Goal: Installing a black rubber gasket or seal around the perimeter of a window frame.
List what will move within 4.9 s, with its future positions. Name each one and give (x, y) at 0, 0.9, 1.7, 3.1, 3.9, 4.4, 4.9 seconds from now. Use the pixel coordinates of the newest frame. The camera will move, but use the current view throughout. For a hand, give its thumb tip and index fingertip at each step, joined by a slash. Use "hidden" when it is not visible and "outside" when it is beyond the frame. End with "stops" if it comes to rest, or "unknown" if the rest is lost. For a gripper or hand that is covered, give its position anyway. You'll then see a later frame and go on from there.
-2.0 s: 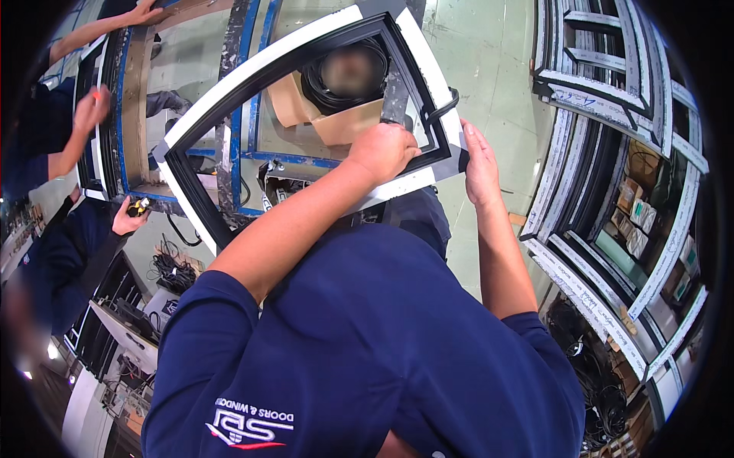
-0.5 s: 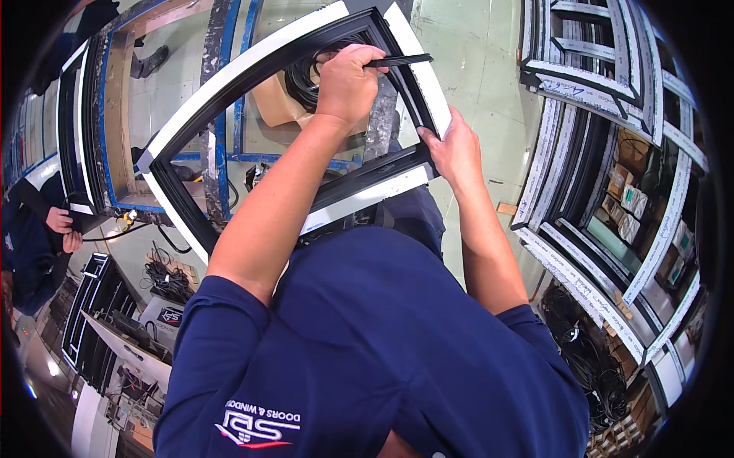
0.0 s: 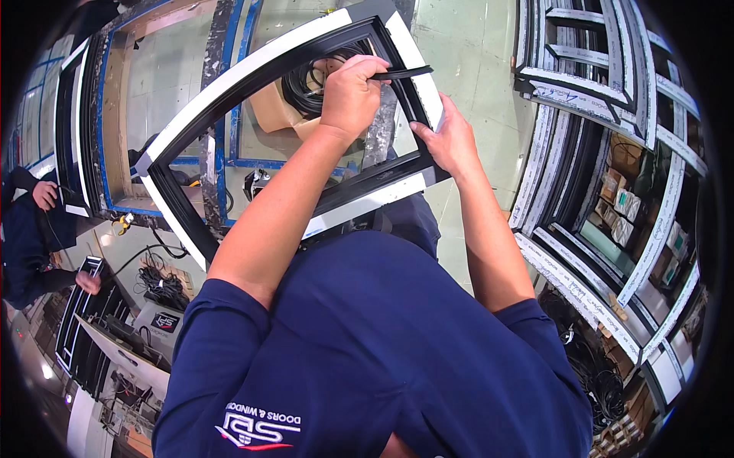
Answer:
white and black window frame: (300, 135) (274, 140) (274, 140) (295, 135) (296, 130) stops
black rubber gasket strip: (404, 73) (400, 68) outside (405, 38) (409, 36) (415, 91) outside
left hand: (375, 80)/(387, 70) (376, 79)/(385, 73) (389, 19)/outside (400, 120)/(396, 104) (391, 99)/(395, 96) (434, 32)/(423, 18) (394, 8)/(399, 1)
right hand: (414, 124)/(436, 94) (452, 1)/(461, 16) unknown

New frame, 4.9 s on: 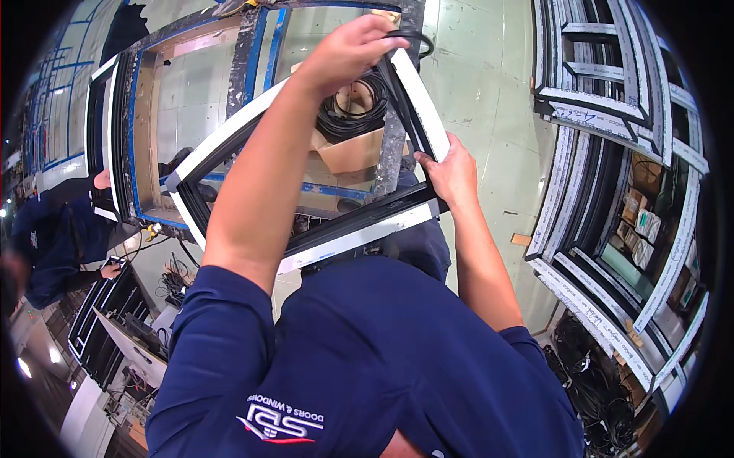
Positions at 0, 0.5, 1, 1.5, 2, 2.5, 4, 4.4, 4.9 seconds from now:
black rubber gasket strip: (417, 37) (411, 63) (342, 24) (348, 8) (365, 21) (402, 116) (402, 81) (404, 81) (373, 69)
left hand: (394, 48)/(400, 39) (392, 61)/(405, 54) (406, 139)/(390, 131) (418, 157)/(411, 158) (420, 147)/(411, 151) (421, 145)/(416, 150) (416, 143)/(413, 153) stops
right hand: (421, 156)/(445, 137) (435, 64)/(424, 59) (383, 2)/outside outside (381, 8)/outside (412, 123)/(401, 122) (438, 88)/(422, 72) (448, 67)/(427, 61) (351, 56)/(348, 43)

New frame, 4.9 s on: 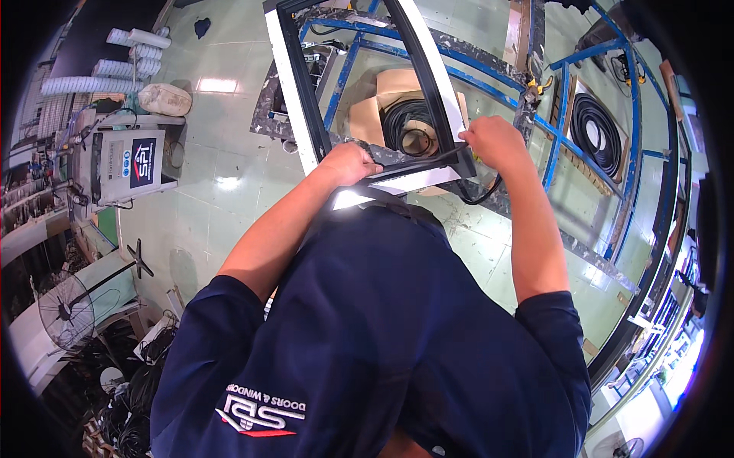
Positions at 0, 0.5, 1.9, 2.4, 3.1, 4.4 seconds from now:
black rubber gasket strip: (447, 152) (437, 157) (390, 173) (418, 161) (441, 170) (437, 158)
left hand: (379, 171)/(369, 172) (381, 171)/(369, 170) (378, 174)/(360, 173) (388, 171)/(364, 170) (383, 168)/(384, 167) (409, 167)/(397, 165)
right hand: (462, 137)/(473, 139) (446, 135)/(453, 131) (400, 169)/(399, 163) (439, 160)/(440, 146) (473, 164)/(476, 165) (456, 142)/(467, 146)

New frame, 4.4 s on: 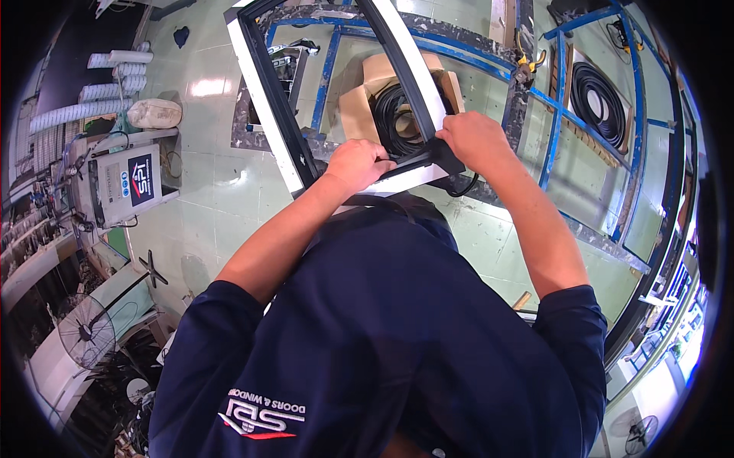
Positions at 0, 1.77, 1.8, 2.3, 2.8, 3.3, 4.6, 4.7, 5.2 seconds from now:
white and black window frame: (338, 82) (340, 84) (341, 81) (347, 65) (354, 63) (347, 56) (335, 76) (335, 76) (334, 83)
black rubber gasket strip: (422, 155) (415, 160) (416, 158) (395, 167) (402, 167) (410, 160) (393, 169) stops
left hand: (393, 167)/(381, 165) (379, 171)/(373, 150) (385, 171)/(379, 150) (406, 158)/(396, 157) (418, 158)/(415, 153) (424, 153)/(421, 149) (353, 183)/(331, 132) (356, 180)/(331, 128) (323, 189)/(321, 119)
right hand: (441, 136)/(453, 138) (437, 138)/(450, 139) (438, 139)/(450, 139) (437, 141)/(437, 142) (441, 146)/(441, 144) (434, 142)/(440, 138) (408, 158)/(410, 156) (401, 157)/(402, 157) (402, 158)/(398, 159)

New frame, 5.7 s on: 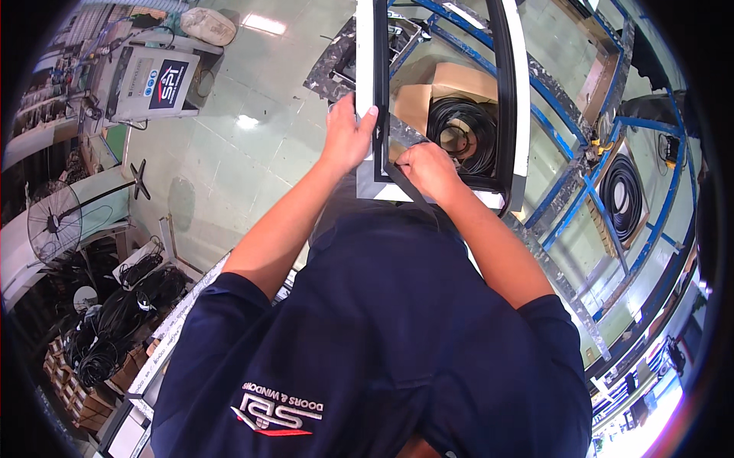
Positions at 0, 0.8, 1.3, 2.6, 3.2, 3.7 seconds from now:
white and black window frame: (444, 82) (437, 81) (435, 84) (432, 58) (434, 58) (438, 66)
black rubber gasket strip: (407, 187) (407, 179) (406, 177) (395, 132) (393, 120) (373, 150)
left hand: (374, 111)/(352, 90) (347, 111)/(353, 106) (350, 111)/(354, 106) (352, 111)/(353, 104) (334, 56)/(340, 38) (380, 96)/(382, 89)
right hand: (406, 168)/(403, 170) (381, 153)/(388, 159) (380, 134)/(397, 145) (384, 84)/(389, 92) (390, 89)/(389, 97) (383, 112)/(389, 113)

